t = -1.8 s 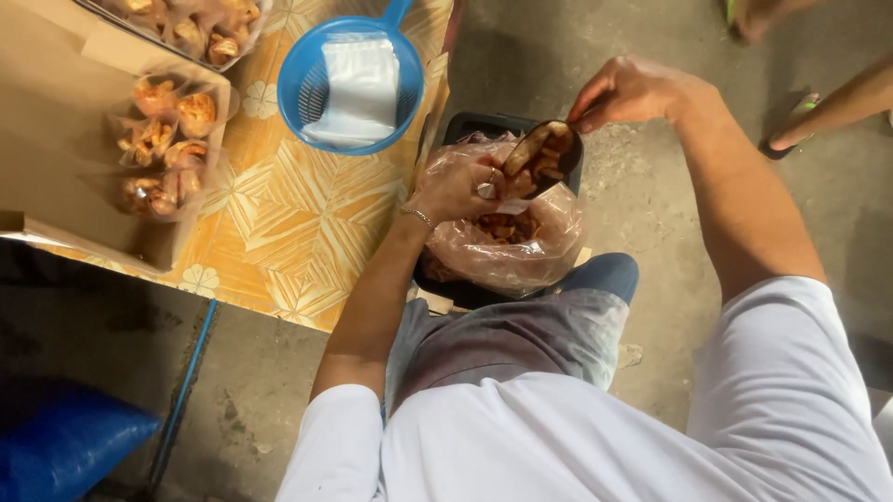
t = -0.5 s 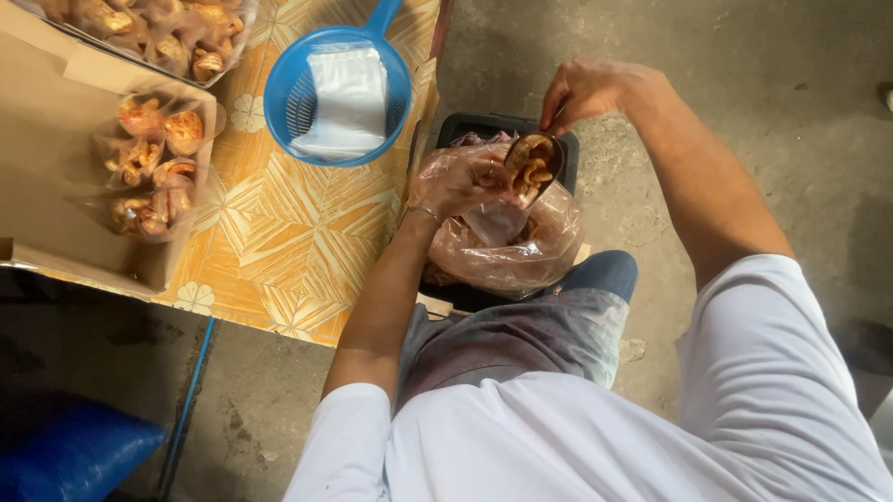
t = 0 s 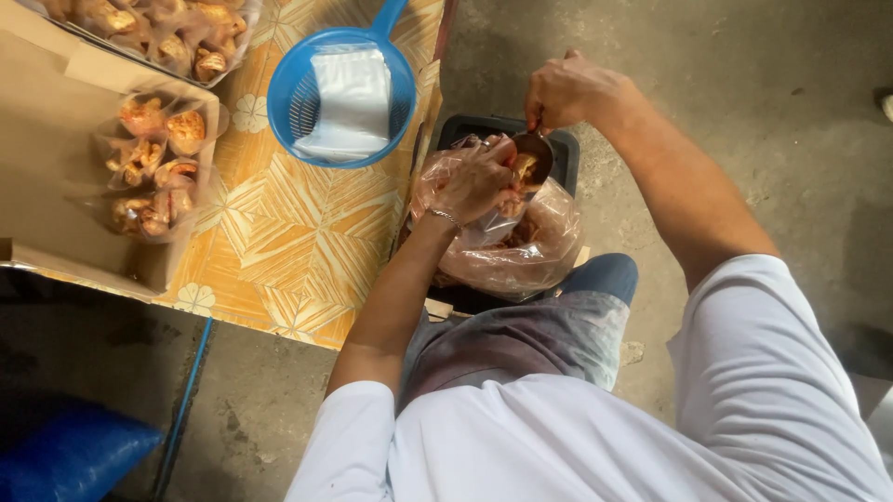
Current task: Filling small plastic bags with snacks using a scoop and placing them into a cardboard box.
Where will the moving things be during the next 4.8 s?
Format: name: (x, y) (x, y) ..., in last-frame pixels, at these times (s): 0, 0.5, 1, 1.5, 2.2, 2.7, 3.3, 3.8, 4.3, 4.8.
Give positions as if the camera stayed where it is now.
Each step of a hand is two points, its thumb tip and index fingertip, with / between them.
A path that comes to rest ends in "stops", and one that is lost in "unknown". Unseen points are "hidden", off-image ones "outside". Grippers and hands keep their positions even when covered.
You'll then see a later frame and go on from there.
metal scoop: (530, 156) (516, 159) (575, 131) (557, 196) (533, 230) (555, 214) (529, 218) (502, 217) (477, 215) (488, 207)
small clear plastic bag: (500, 212) (494, 216) (481, 214) (362, 167) (134, 226) (127, 259) stops
small clear plastic bag: hidden hidden hidden hidden hidden hidden (350, 104) (352, 100) (350, 93) (400, 134)
left hand: (519, 198)/(504, 191) (509, 194)/(502, 192) (473, 201)/(489, 199) (322, 171)/(340, 148) (160, 253)/(171, 255) (308, 181)/(256, 135) (349, 189)/(340, 151) (353, 150)/(343, 152) (355, 89)/(344, 96) (392, 88)/(377, 114)
right hand: (538, 132)/(533, 131) (516, 132)/(530, 134) (621, 122)/(611, 114) (591, 195)/(592, 186) (556, 232)/(560, 226) (588, 226)/(570, 217) (544, 211)/(532, 207) (502, 243)/(502, 232) (488, 235)/(488, 226) (514, 224)/(514, 210)

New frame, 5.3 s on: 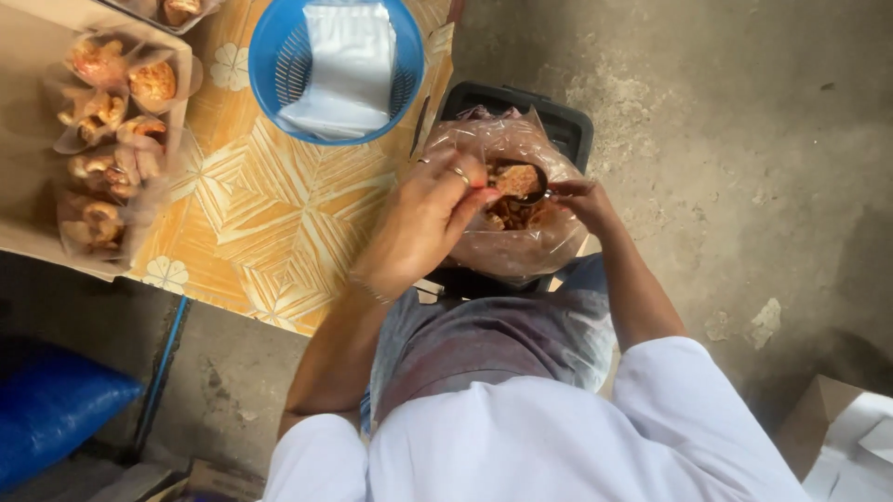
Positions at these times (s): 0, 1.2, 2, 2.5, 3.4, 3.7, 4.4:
metal scoop: (519, 181) (531, 130) (539, 149) (539, 141) (481, 199) stops
small clear plastic bag: (481, 202) (510, 186) (500, 194) (496, 179) (483, 199) (479, 178) (438, 207)
left hand: (495, 189)/(482, 187) (517, 181)/(514, 167) (511, 181)/(507, 178) (499, 186)/(510, 178) (495, 191)/(492, 186) (503, 194)/(485, 151) (482, 243)/(447, 203)
right hand: (544, 201)/(547, 185) (557, 102)/(545, 108) (569, 123)/(560, 120) (573, 124)/(566, 126) (501, 202)/(492, 182) (497, 200)/(500, 190) (463, 247)/(460, 240)

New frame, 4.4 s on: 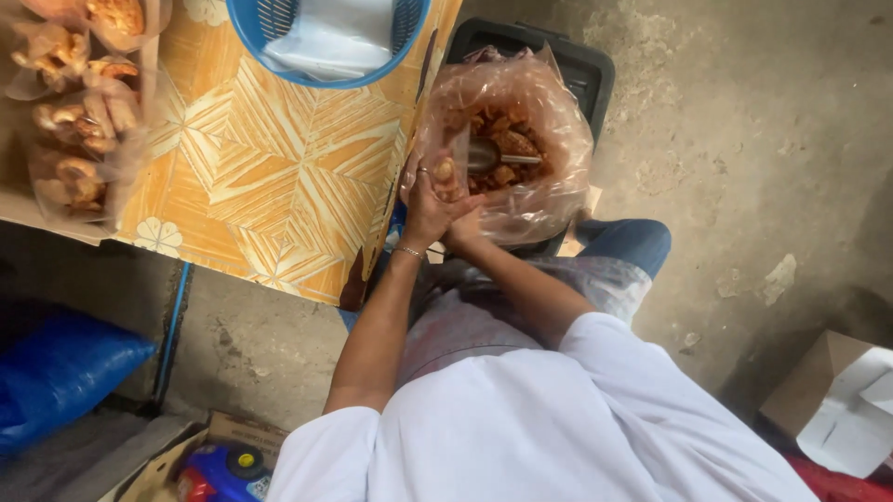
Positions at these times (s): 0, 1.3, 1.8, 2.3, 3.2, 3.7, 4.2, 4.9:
small clear plastic bag: (448, 165) (460, 150) (448, 156) (489, 167) (501, 183) (478, 150) outside (8, 168)
left hand: (496, 204)/(458, 159) (492, 194)/(473, 150) (479, 189)/(461, 159) (502, 222)/(489, 173) (519, 225)/(521, 139) (508, 161)/(497, 114) outside (56, 183)/(62, 172)
right hand: (472, 206)/(468, 198) (519, 181)/(532, 173) (506, 184)/(513, 176) (524, 108)/(528, 91) (505, 163)/(509, 157) (524, 65)/(503, 71) (606, 143)/(594, 127) (555, 173)/(552, 160)

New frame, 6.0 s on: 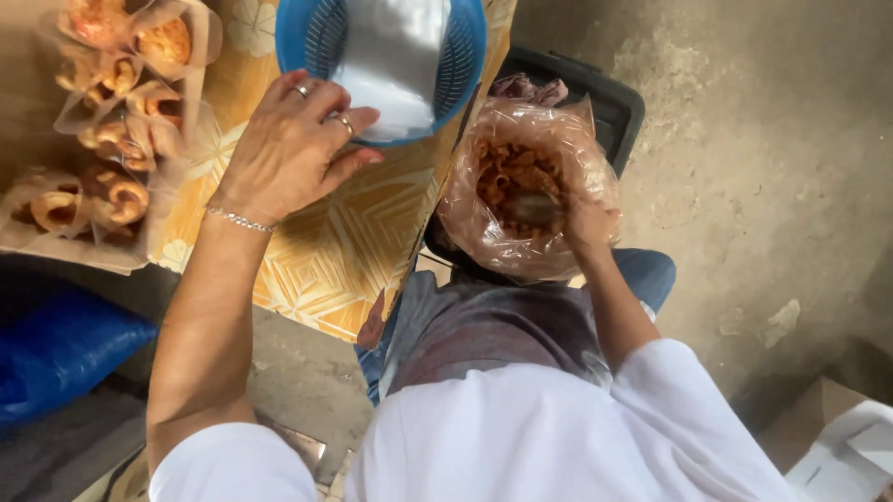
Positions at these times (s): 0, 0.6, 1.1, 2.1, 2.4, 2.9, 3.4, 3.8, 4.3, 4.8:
metal scoop: (536, 209) (513, 212) (499, 188) (550, 190) (578, 174) (569, 172) (589, 165) (589, 216) (551, 209) (520, 202)
small clear plastic bag: (391, 59) (391, 57) (432, 42) (506, 236) (527, 220) (533, 215) (499, 215) outside outside (30, 145)
left hand: (376, 153)/(369, 114) (389, 114)/(372, 109) (395, 22)/(412, 27) (492, 232)/(478, 234) (525, 220)/(518, 212) (534, 203)/(537, 201) (505, 226)/(492, 223) outside (61, 121)/(65, 126) (225, 126)/(186, 111)
right hand: (569, 198)/(558, 200) (525, 217)/(522, 202) (507, 200)/(510, 191) (581, 212)/(581, 190) (632, 165)/(625, 147) (592, 140)/(598, 152) (650, 163)/(639, 150) (634, 225)/(634, 212) (579, 218)/(584, 210) (539, 216)/(541, 203)

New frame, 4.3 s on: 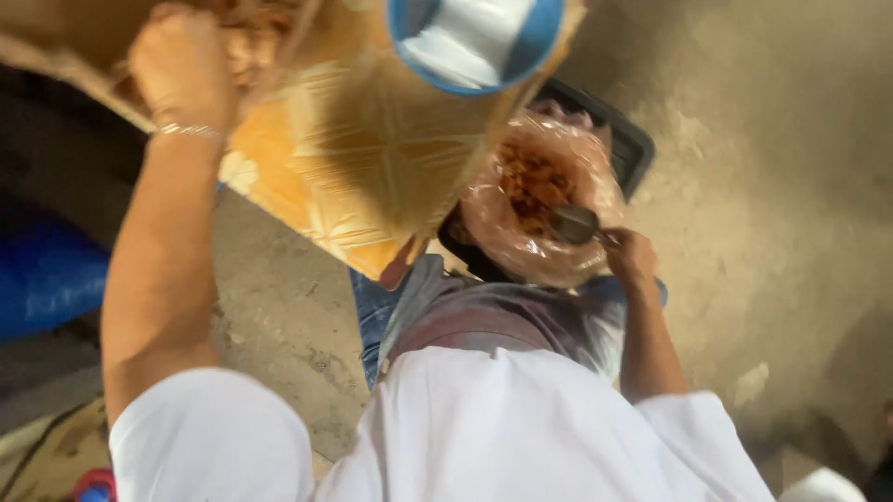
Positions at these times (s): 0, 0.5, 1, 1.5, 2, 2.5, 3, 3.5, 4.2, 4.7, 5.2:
metal scoop: (575, 223) (543, 217) (521, 207) (515, 193) (534, 190) (568, 204) (625, 171) (606, 170) (616, 164) (641, 160) (637, 164)
small clear plastic bag: (145, 23) (168, 36) stops
small clear plastic bag: hidden hidden (494, 20) (489, 22) outside (627, 153) (549, 208) (556, 208) (555, 208) (569, 206) (553, 192)
left hand: (183, 31)/(183, 37) (349, 54)/(323, 32) (444, 121)/(481, 71) (467, 25)/(480, 12) outside (608, 193)/(595, 190) (540, 199)/(542, 199) (570, 192)/(570, 193) (569, 183)/(571, 178) (577, 187)/(578, 183) (577, 185)/(573, 182)
right hand: (598, 237)/(603, 231) (558, 233)/(561, 222) (548, 230)/(546, 218) (521, 208)/(525, 201) (552, 215)/(555, 204) (585, 222)/(588, 207) (675, 192)/(674, 170) (655, 143)/(631, 142) (666, 146)/(652, 139) (703, 157)/(687, 140) (694, 148)/(677, 137)

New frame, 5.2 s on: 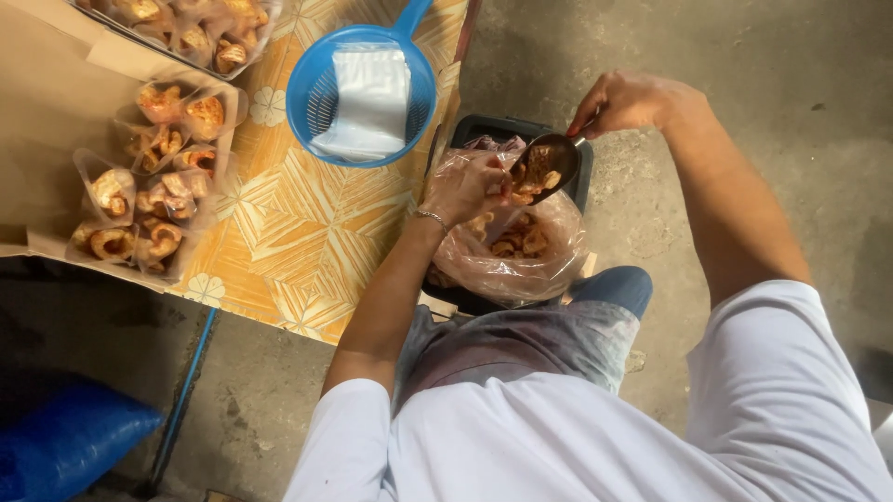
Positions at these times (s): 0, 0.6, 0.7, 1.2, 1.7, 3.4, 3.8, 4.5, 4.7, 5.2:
metal scoop: (546, 167) (531, 176) (530, 179) (540, 195) (526, 205) (525, 217) (513, 231) (487, 230) (480, 228) (476, 213)
small clear plastic bag: (491, 213) (488, 212) (485, 216) (482, 237) (473, 242) hidden (72, 130) (122, 105) stops
small clear plastic bag: hidden hidden hidden hidden hidden hidden (368, 102) (368, 119) (366, 146) (343, 101)
left hand: (507, 201)/(501, 200) (507, 194)/(499, 191) (509, 198)/(512, 197) (495, 219)/(492, 214) (489, 229)/(487, 224) unknown
right hand: (586, 139)/(570, 135) (564, 151)/(553, 149) (563, 156)/(551, 153) (586, 194)/(576, 177) (565, 216)/(556, 197) (553, 226)/(555, 218) (550, 217)/(533, 217) (488, 237)/(484, 231) (483, 234)/(481, 228) (504, 232)/(502, 223)

